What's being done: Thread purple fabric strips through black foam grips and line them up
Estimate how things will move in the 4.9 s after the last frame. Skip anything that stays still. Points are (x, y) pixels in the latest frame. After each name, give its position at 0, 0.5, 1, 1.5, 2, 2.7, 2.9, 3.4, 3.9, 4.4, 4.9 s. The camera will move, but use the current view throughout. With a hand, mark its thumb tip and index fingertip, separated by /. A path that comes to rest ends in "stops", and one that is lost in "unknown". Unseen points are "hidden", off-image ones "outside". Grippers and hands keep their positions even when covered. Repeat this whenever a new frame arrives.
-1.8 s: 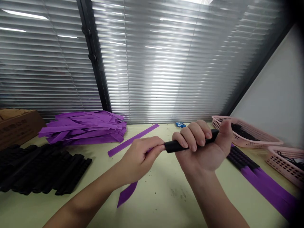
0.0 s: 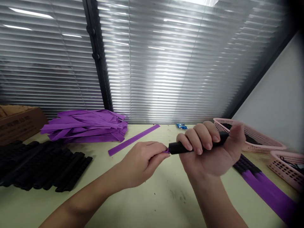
black foam grip: (199, 144) (198, 143) (195, 144) (192, 145) (198, 143) (198, 143) (200, 144) (199, 145) (196, 147) (199, 145) (194, 144)
purple fabric strip: (167, 151) (164, 152) (150, 170) (157, 165) (155, 167) (156, 168) (156, 169) (158, 170) (157, 169) (153, 172) (154, 170)
left hand: (167, 153)/(160, 163) (167, 154)/(161, 160) (168, 151)/(156, 162) (164, 151)/(156, 161) (169, 151)/(164, 166) (168, 153)/(168, 167) (168, 151)/(169, 164) (170, 154)/(170, 167) (172, 155)/(167, 169) (171, 154)/(169, 168) (169, 155)/(164, 168)
right hand: (249, 123)/(217, 144) (236, 122)/(216, 142) (240, 122)/(213, 144) (226, 122)/(209, 143) (241, 122)/(216, 142) (239, 121)/(215, 143) (245, 121)/(218, 144) (242, 120)/(218, 144) (237, 125)/(214, 146) (241, 122)/(216, 144) (226, 122)/(211, 143)

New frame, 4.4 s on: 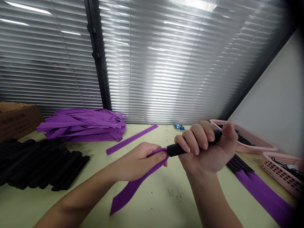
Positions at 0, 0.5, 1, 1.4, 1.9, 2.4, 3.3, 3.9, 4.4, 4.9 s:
black foam grip: (195, 144) (190, 143) (196, 146) (195, 147) (193, 147) (192, 146) (190, 148) (181, 144) (183, 145) (194, 143)
purple fabric strip: (151, 170) (152, 169) (152, 168) (153, 166) (161, 156) (164, 153) (151, 171) (152, 168) (151, 169) (156, 164)
left hand: (168, 153)/(166, 166) (167, 154)/(162, 166) (167, 150)/(163, 164) (165, 150)/(164, 164) (164, 152)/(156, 167) (164, 153)/(157, 164) (167, 161)/(165, 172) (167, 158)/(162, 168) (168, 155)/(168, 165) (165, 149)/(165, 163)
right hand: (234, 122)/(211, 143) (220, 122)/(207, 142) (238, 124)/(213, 146) (238, 126)/(212, 147) (232, 125)/(211, 146) (229, 124)/(209, 145) (235, 129)/(205, 147) (208, 122)/(194, 140) (208, 122)/(198, 141) (234, 123)/(212, 143)

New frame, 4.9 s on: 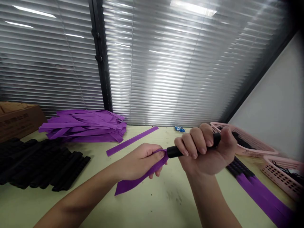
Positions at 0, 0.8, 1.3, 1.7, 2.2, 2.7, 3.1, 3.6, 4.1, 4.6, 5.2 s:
black foam grip: (194, 146) (191, 145) (189, 147) (189, 147) (190, 150) (189, 148) (183, 147) (190, 146) (189, 148) (194, 147) (190, 148)
purple fabric strip: (157, 166) (163, 157) (164, 155) (164, 157) (161, 169) (161, 166) (160, 159) (159, 165) (159, 168) (160, 164) (160, 165)
left hand: (166, 151)/(165, 165) (166, 151)/(157, 164) (164, 153)/(159, 162) (164, 153)/(157, 165) (173, 159)/(166, 172) (167, 156)/(166, 169) (160, 152)/(153, 164) (167, 155)/(163, 168) (169, 157)/(165, 169) (167, 153)/(163, 168) (169, 152)/(164, 166)
right hand: (232, 128)/(212, 146) (219, 126)/(207, 145) (213, 128)/(206, 145) (214, 128)/(204, 145) (227, 131)/(206, 148) (220, 129)/(204, 147) (208, 128)/(198, 146) (219, 126)/(206, 145) (220, 128)/(204, 146) (230, 129)/(212, 147) (222, 130)/(205, 148)

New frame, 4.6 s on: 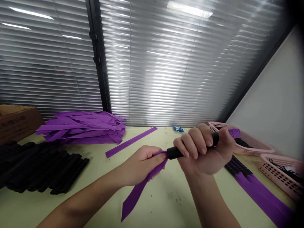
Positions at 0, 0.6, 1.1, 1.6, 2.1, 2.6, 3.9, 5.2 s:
purple fabric strip: (161, 165) (161, 166) (161, 164) (163, 161) (163, 160) stops
left hand: (167, 153)/(164, 169) (169, 152)/(164, 167) (168, 152)/(163, 165) (169, 151)/(160, 165) (167, 152)/(159, 165) (168, 153)/(159, 166) (169, 152)/(158, 166) (167, 153)/(155, 165)
right hand: (229, 128)/(211, 146) (220, 130)/(205, 148) (225, 128)/(208, 146) (225, 128)/(209, 146) (227, 131)/(208, 149) (238, 131)/(215, 148) (238, 135)/(216, 149) (232, 132)/(212, 147)

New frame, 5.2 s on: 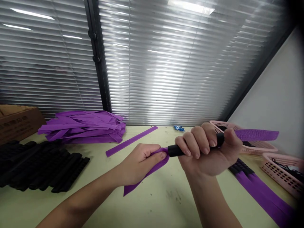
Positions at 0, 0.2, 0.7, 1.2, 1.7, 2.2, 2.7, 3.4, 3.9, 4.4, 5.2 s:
black foam grip: (196, 146) (192, 145) (195, 146) (197, 147) (198, 147) (196, 149) (199, 149) (197, 149) (190, 144) (190, 143) (194, 144)
purple fabric strip: (165, 159) (165, 161) (165, 160) (166, 158) (168, 158) (165, 159) (168, 161) (168, 162) (167, 160) (165, 155) (164, 152)
left hand: (167, 152)/(155, 165) (168, 154)/(154, 166) (167, 155)/(155, 168) (166, 151)/(156, 165) (166, 153)/(154, 166) (165, 152)/(160, 166) (169, 154)/(159, 168) (169, 156)/(162, 170) (169, 153)/(161, 167) (172, 165)/(162, 162) (167, 157)/(164, 155)
right hand: (233, 130)/(213, 147) (228, 128)/(211, 146) (235, 128)/(214, 146) (238, 131)/(216, 148) (237, 127)/(215, 146) (235, 131)/(213, 149) (241, 134)/(218, 151) (232, 127)/(214, 147) (210, 121)/(204, 141) (207, 120)/(203, 137) (214, 123)/(209, 142)

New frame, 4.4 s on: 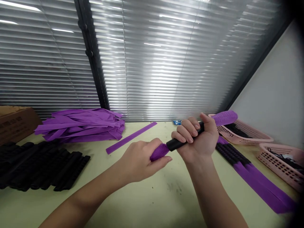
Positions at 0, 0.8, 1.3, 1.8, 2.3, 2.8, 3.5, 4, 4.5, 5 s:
black foam grip: (186, 136) (190, 137) (187, 138) (184, 138) (182, 137) (213, 135) (286, 169) (163, 169) (162, 169) (164, 168)
purple fabric strip: (162, 150) (161, 146) (162, 145) (217, 123) (213, 120) (176, 146) outside (175, 167) (159, 178) (152, 176)
left hand: (169, 159)/(159, 156) (164, 152)/(161, 150) (162, 149)/(159, 154) (161, 151)/(157, 158) (162, 151)/(158, 159) (171, 160)/(165, 155) (137, 187)/(132, 158) (127, 192)/(130, 188) (129, 189)/(121, 204) (123, 183)/(115, 197)
right hand: (203, 112)/(200, 130) (211, 115)/(205, 134) (210, 118)/(202, 136) (202, 114)/(198, 134) (198, 111)/(194, 131) (240, 109)/(231, 131) (277, 146)/(269, 165) (151, 175)/(153, 170) (150, 173)/(152, 170) (154, 173)/(156, 169)

